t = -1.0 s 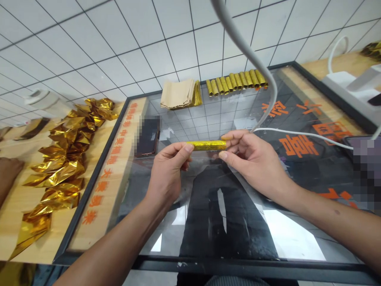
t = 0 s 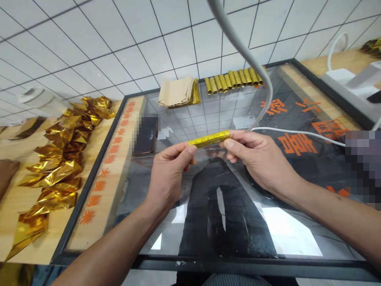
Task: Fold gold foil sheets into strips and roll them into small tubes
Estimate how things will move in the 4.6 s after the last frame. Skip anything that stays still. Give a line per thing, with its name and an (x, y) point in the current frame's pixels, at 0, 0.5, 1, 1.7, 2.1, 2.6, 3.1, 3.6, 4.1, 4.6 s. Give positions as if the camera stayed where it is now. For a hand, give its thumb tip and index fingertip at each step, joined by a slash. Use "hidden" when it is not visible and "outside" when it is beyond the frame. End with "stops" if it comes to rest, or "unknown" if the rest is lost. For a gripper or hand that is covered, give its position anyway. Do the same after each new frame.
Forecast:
gold foil tube: (210, 139) (213, 140) (209, 148) (214, 152) (214, 156) (212, 159) (211, 154) (211, 153) (211, 158) (211, 158)
left hand: (199, 145)/(197, 148) (195, 144)/(190, 145) (205, 154)/(209, 147) (207, 156)/(212, 155) (212, 159)/(217, 160) (211, 159)/(213, 166) (210, 154)/(209, 160) (208, 151)/(206, 154) (217, 156)/(211, 160) (214, 155)/(206, 162)
right hand: (222, 142)/(221, 139) (223, 139)/(225, 141) (218, 144)/(223, 142) (218, 148)/(220, 152) (217, 153)/(218, 158) (212, 157)/(215, 159) (213, 153)/(215, 154) (215, 149)/(218, 153) (209, 156)/(213, 156) (208, 156)/(207, 155)

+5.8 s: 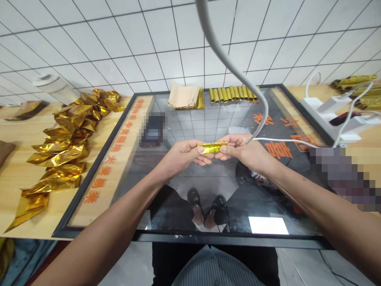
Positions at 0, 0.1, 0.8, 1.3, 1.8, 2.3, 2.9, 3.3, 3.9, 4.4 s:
gold foil tube: (211, 148) (213, 148) (213, 153) (212, 151) (211, 151) (211, 153) (213, 157) (212, 149) (216, 145) (215, 148)
left hand: (209, 148)/(212, 150) (210, 149)/(210, 153) (215, 150)/(214, 157) (217, 157)/(214, 159) (214, 152)/(211, 161) (210, 154)/(209, 164) (214, 156)/(210, 166) (205, 144)/(201, 152) (214, 156)/(215, 152) (215, 157)/(214, 154)
right hand: (215, 149)/(215, 145) (215, 150)/(214, 146) (212, 151)/(216, 154) (212, 148)/(215, 153) (212, 149)/(214, 154) (210, 152)/(213, 155) (211, 155)/(215, 160) (214, 148)/(217, 147) (215, 149)/(216, 136) (210, 155)/(210, 141)

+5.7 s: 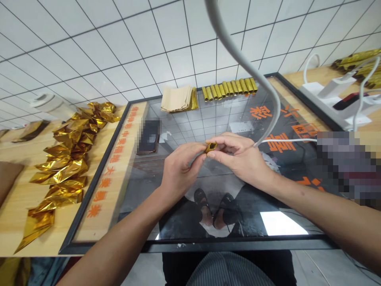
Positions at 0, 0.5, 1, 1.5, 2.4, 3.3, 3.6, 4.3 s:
left hand: (203, 154)/(208, 152) (203, 153)/(209, 153) (204, 152)/(208, 153) (207, 153)/(209, 159) (206, 150)/(206, 158) (206, 149)/(206, 154) (205, 149)/(204, 154) (211, 158)/(213, 154)
right hand: (208, 153)/(206, 145) (206, 156)/(202, 146) (210, 146)/(213, 145) (208, 147)/(211, 151) (210, 148)/(215, 150) (212, 143)/(215, 149) (210, 146)/(211, 146) (205, 154)/(205, 143)

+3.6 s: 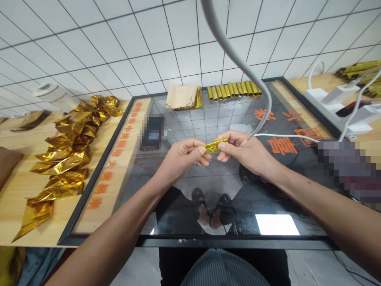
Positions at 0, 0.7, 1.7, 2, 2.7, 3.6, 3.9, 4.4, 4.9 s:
gold foil tube: (214, 146) (214, 146) (201, 146) (201, 145) (201, 147) (212, 145) (213, 146) (211, 148) (210, 150)
left hand: (210, 147)/(208, 152) (215, 157)/(217, 153) (200, 142)/(207, 147) (200, 140)/(207, 145) (200, 143)/(206, 150) (204, 149)/(199, 147) (203, 151)/(202, 150) (203, 151)/(205, 149) (212, 156)/(218, 148)
right hand: (215, 144)/(215, 144) (210, 152)/(210, 141) (212, 149)/(211, 131) (209, 153)/(209, 133) (217, 155)/(206, 132) (213, 153)/(213, 148) (215, 152)/(214, 147) (213, 153)/(212, 149) (212, 158)/(206, 153)

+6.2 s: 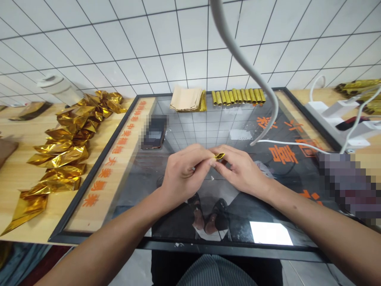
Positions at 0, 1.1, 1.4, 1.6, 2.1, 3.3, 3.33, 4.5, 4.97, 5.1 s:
gold foil tube: (220, 156) (224, 146) (224, 147) (220, 149) (210, 153) (211, 147) (211, 147) (213, 142) (212, 138) (214, 138)
left hand: (212, 159)/(217, 165) (209, 157)/(210, 162) (207, 156)/(211, 159) (215, 159)/(215, 148) (212, 158)/(218, 153) (210, 154)/(201, 140) (210, 154)/(201, 141) (204, 143)/(198, 143) stops
right hand: (213, 162)/(206, 160) (213, 157)/(211, 148) (213, 157)/(210, 150) (213, 160)/(214, 160) (213, 161)/(209, 153) (214, 159)/(217, 150) (214, 159)/(218, 150) (216, 153)/(221, 139) (223, 143)/(228, 139) (225, 141)/(229, 140)

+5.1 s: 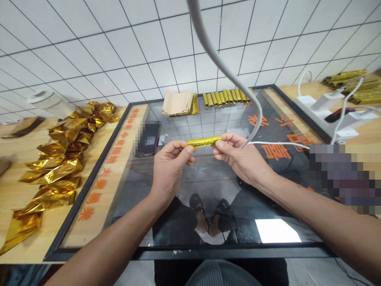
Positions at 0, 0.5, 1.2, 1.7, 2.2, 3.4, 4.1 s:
gold foil tube: (205, 141) (206, 143) (207, 147) (208, 151) (199, 151) (206, 160) (204, 150)
left hand: (196, 147)/(189, 146) (196, 147)/(191, 146) (196, 147)/(191, 152) (203, 150)/(200, 150) (195, 142)/(195, 150) (206, 151)/(213, 165) (208, 151)/(205, 147)
right hand: (215, 143)/(220, 141) (214, 144)/(220, 143) (209, 151)/(212, 141) (218, 139)/(212, 144) (221, 138)/(210, 145) (208, 150)/(206, 150) (212, 148)/(209, 146)

